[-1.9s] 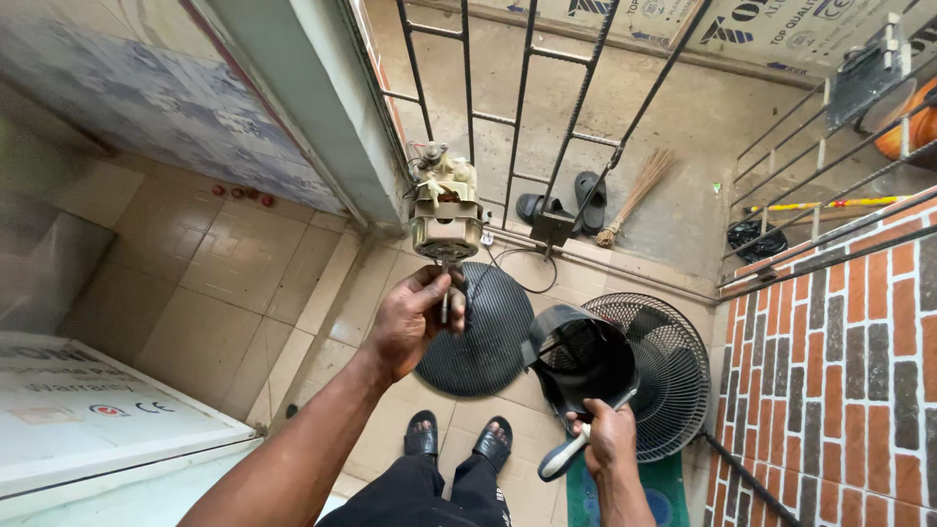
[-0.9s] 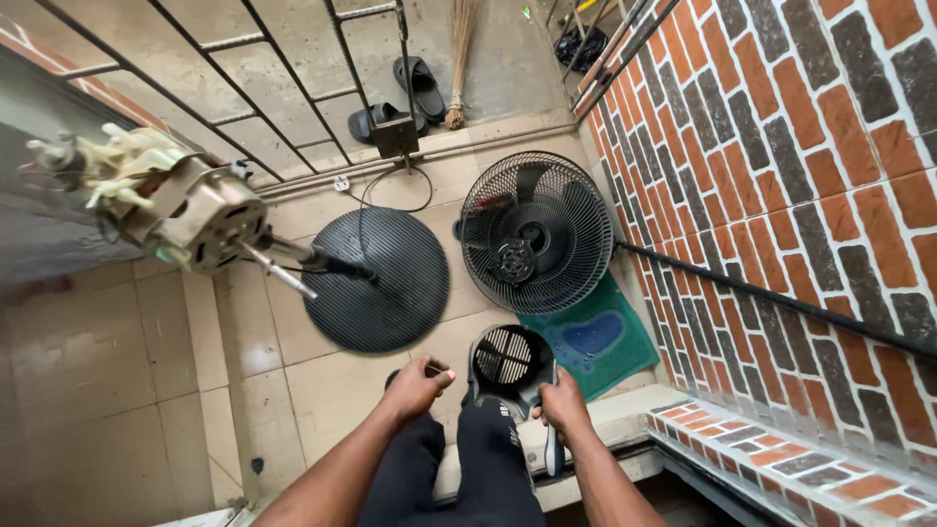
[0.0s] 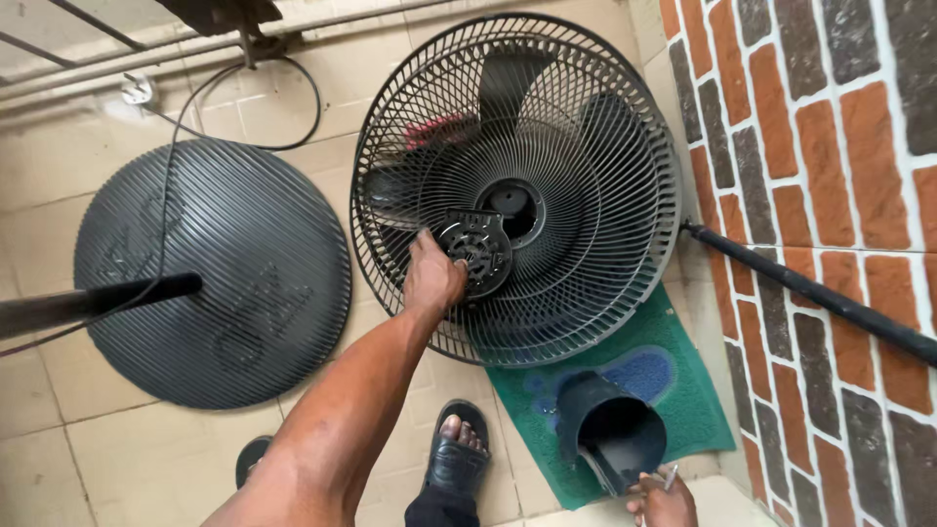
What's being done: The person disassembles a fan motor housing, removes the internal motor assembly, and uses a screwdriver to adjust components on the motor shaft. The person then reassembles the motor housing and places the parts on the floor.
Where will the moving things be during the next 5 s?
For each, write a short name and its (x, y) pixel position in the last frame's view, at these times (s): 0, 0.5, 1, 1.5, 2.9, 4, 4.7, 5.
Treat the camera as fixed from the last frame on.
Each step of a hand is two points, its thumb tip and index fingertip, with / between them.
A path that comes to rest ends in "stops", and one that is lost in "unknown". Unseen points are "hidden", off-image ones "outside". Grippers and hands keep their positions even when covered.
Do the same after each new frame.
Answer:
round black perforated plate: (473, 255) (508, 286) (539, 297) outside hidden hidden hidden hidden
left hand: (463, 256)/(422, 229) (467, 272)/(457, 261) (508, 309)/(502, 296) (432, 500)/(448, 489) unknown
right hand: (638, 465)/(646, 452) (616, 459)/(626, 447) (595, 461)/(603, 449) outside/(538, 486) unknown

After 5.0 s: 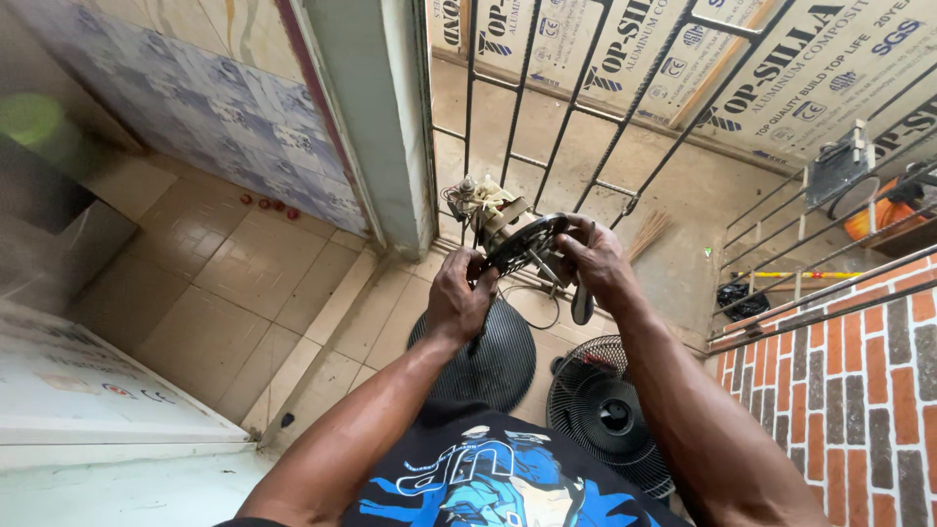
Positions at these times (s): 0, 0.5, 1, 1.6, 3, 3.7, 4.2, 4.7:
grey and white screwdriver: (583, 293) (561, 304) (544, 303) (548, 301) hidden (593, 345) (589, 443) (459, 423)
round black perforated plate: (524, 244) (525, 230) (518, 225) (515, 223) (513, 235) (512, 235) (523, 247) (523, 247)
left hand: (496, 269)/(481, 261) (509, 256)/(471, 219) (498, 249)/(480, 240) (495, 246)/(485, 251) (498, 248)/(480, 243) (481, 268)/(463, 256) (489, 419)/(475, 406) (471, 438)/(476, 440)
right hand: (559, 235)/(553, 221) (539, 254)/(557, 214) (527, 264)/(540, 224) (524, 263)/(538, 222) (555, 233)/(553, 223) (577, 289)/(580, 278) (582, 392)/(573, 394) (451, 400)/(448, 398)

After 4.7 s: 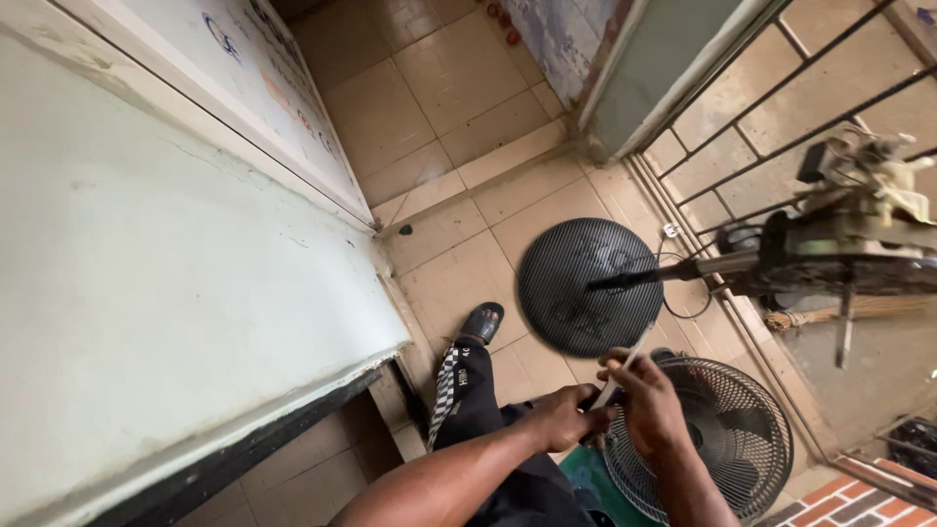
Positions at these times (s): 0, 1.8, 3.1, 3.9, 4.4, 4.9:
grey and white screwdriver: (608, 389) (540, 269) (548, 230) (893, 345) outside outside
round black perforated plate: (857, 272) (857, 272) (857, 272) (857, 272) (902, 96) (923, 86)
left hand: (616, 415)/(608, 412) (433, 209)/(433, 204) (524, 197)/(527, 214) (785, 193)/(752, 170) outside/(897, 6) outside/(918, 52)
right hand: (617, 364)/(610, 357) (520, 262)/(526, 270) (524, 215)/(518, 216) (879, 310)/(874, 300) outside outside

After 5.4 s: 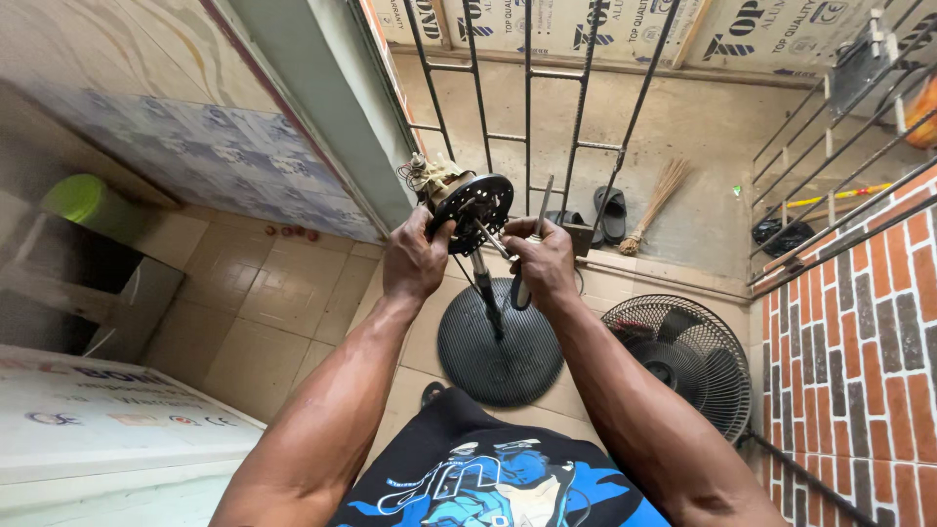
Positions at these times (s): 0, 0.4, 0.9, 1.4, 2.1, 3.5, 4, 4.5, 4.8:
grey and white screwdriver: (526, 266) (514, 252) (511, 246) (509, 244) (505, 244) (513, 253) stops
right hand: (506, 236)/(507, 229) (495, 221)/(499, 213) (494, 214)/(499, 206) (493, 210)/(498, 202) (489, 207)/(495, 203) (490, 204)/(489, 219) (488, 204)/(486, 218) (487, 203)/(484, 226) (497, 202)/(490, 221)

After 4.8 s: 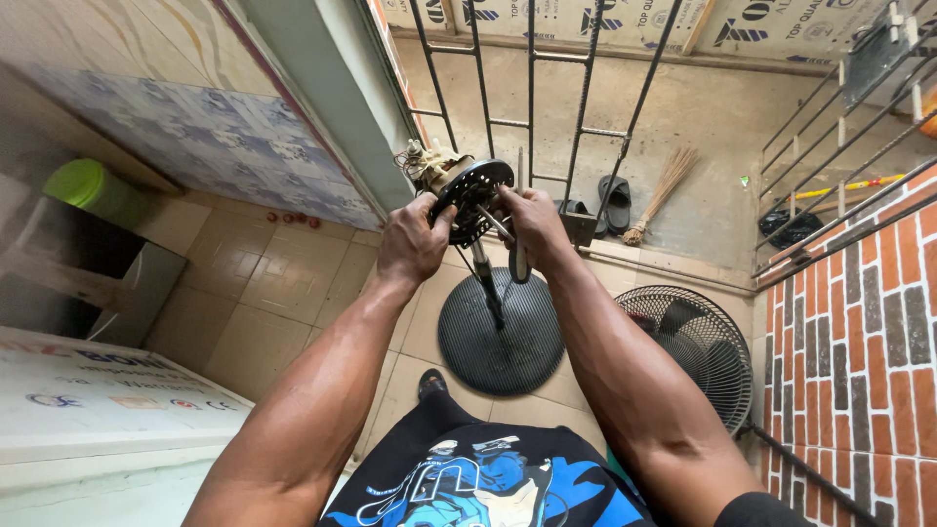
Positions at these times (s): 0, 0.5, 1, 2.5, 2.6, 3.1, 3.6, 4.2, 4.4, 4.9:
grey and white screwdriver: (520, 244) (534, 316) (542, 277) (536, 240) (539, 242) (536, 240) (540, 245) (538, 235) (543, 232) (547, 227)
right hand: (504, 187)/(498, 207) (541, 297)/(538, 282) (538, 285)/(546, 260) (535, 259)/(550, 243) (539, 260)/(553, 247) (536, 263)/(553, 244) (537, 267)/(553, 249) (558, 234)/(558, 239) (555, 242)/(564, 237) (573, 232)/(582, 231)

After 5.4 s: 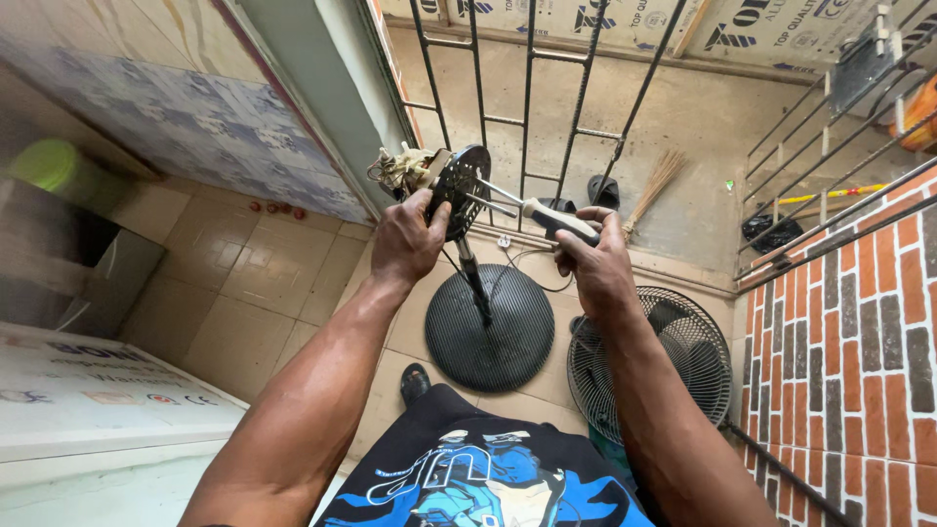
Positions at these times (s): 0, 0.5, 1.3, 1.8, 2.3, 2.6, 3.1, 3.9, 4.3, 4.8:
grey and white screwdriver: (542, 212) (550, 206) (548, 233) (565, 244) (558, 248) (559, 248) (556, 247) stops
round black perforated plate: (463, 190) (471, 191) (462, 197) (484, 207) (479, 212) stops
metal fan motor with shaft: (420, 171) (426, 177) (431, 168) (448, 173) (437, 176) stops
left hand: (445, 201)/(437, 200) (455, 213)/(437, 223) (443, 177)/(443, 201) (467, 193)/(470, 220) (465, 198)/(467, 224) (464, 198)/(464, 224) stops
right hand: (570, 220)/(577, 216) (579, 213)/(582, 211) (572, 246)/(568, 246) (603, 250)/(597, 254) (588, 263)/(590, 260) (593, 259)/(591, 261) (590, 258)/(589, 259) (587, 259)/(576, 271) (580, 261)/(571, 271) (570, 263)/(576, 264)

